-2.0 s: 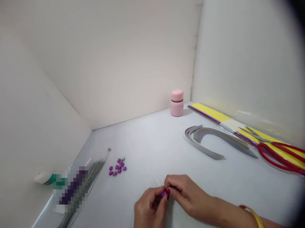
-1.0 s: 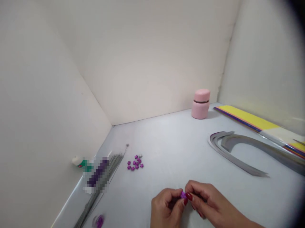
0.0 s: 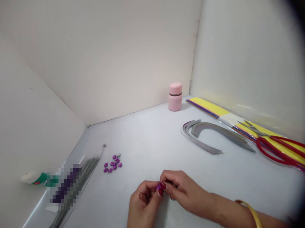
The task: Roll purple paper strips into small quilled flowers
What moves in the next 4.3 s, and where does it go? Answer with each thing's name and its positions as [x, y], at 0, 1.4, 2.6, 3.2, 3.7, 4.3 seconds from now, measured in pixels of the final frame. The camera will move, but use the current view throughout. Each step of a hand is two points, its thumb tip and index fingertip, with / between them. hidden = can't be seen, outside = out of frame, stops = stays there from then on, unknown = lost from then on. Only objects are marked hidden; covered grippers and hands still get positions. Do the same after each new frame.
left hand: [164, 189]/[162, 187] [162, 190]/[160, 182] [164, 189]/[162, 187] [159, 190]/[159, 181] [159, 189]/[160, 184] [162, 189]/[161, 184]

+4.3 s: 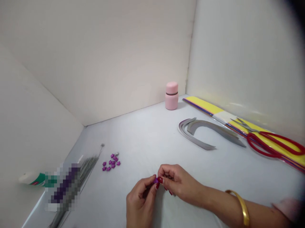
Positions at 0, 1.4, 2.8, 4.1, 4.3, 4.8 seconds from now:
small purple folded paper star: [157, 181] [158, 183] [157, 184] [156, 186] [156, 183] [149, 178]
red-handled scissors: [256, 136] [256, 136] [256, 136] [267, 134] [267, 131] [175, 179]
left hand: [158, 184]/[158, 179] [156, 187]/[159, 183] [161, 187]/[159, 181] [159, 186]/[155, 183] [156, 183]/[154, 181] [150, 178]/[144, 171]
right hand: [157, 179]/[162, 184] [159, 180]/[161, 185] [159, 183]/[164, 187] [275, 138]/[281, 132] [259, 137]/[251, 126] [177, 185]/[167, 178]

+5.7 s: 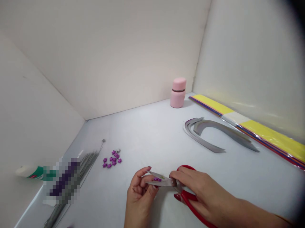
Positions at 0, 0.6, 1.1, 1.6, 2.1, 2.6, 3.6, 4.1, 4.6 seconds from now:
red-handled scissors: [181, 188] [181, 187] [181, 186] [181, 188] [182, 188] [181, 188] [186, 168] [186, 168] [215, 131]
left hand: [158, 181]/[149, 169] [157, 180]/[149, 169] [159, 181]/[150, 170] [158, 181]/[150, 169] [159, 180]/[150, 169] [161, 182]/[154, 171] [161, 181]/[158, 177] stops
right hand: [181, 194]/[174, 188] [181, 193]/[174, 189] [181, 193]/[173, 188] [184, 194]/[171, 186] [181, 193]/[173, 189] [186, 195]/[170, 184] [185, 169]/[176, 160] [188, 171]/[175, 161] [215, 136]/[212, 126]

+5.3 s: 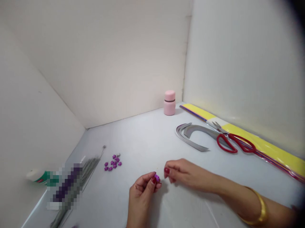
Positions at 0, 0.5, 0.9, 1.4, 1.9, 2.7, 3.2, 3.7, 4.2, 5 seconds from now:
left hand: [157, 177]/[157, 175] [159, 180]/[162, 179] [159, 184]/[163, 179] [160, 184]/[161, 180] unknown
right hand: [167, 169]/[168, 179] [161, 176]/[166, 187] [161, 174]/[169, 187] [163, 177]/[171, 191] [163, 176]/[167, 189] [163, 180]/[162, 186] [164, 182]/[161, 187] [166, 182]/[162, 187] [166, 181]/[160, 184] [164, 176]/[158, 180]

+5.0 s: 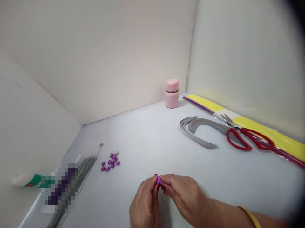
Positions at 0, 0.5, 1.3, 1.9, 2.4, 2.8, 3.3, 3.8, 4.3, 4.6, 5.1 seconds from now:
right hand: [167, 184]/[160, 187] [163, 180]/[158, 179] [164, 182]/[160, 184] [167, 182]/[163, 190] [168, 184]/[160, 188] [167, 182]/[159, 185] [165, 178]/[156, 175] [166, 178]/[160, 180] [165, 182]/[159, 182] [164, 182]/[158, 182] [166, 183]/[160, 186]

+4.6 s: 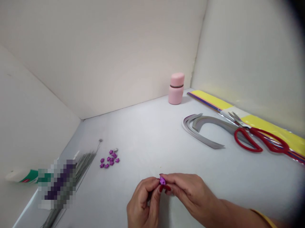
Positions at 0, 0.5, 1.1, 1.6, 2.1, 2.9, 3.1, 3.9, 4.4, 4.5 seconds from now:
right hand: [167, 184]/[160, 184] [169, 186]/[162, 189] [169, 183]/[160, 185] [166, 182]/[157, 183] [167, 182]/[158, 181] [167, 182]/[162, 183] [167, 182]/[161, 183] [167, 183]/[161, 186] [166, 182]/[163, 191] [166, 183]/[162, 189]

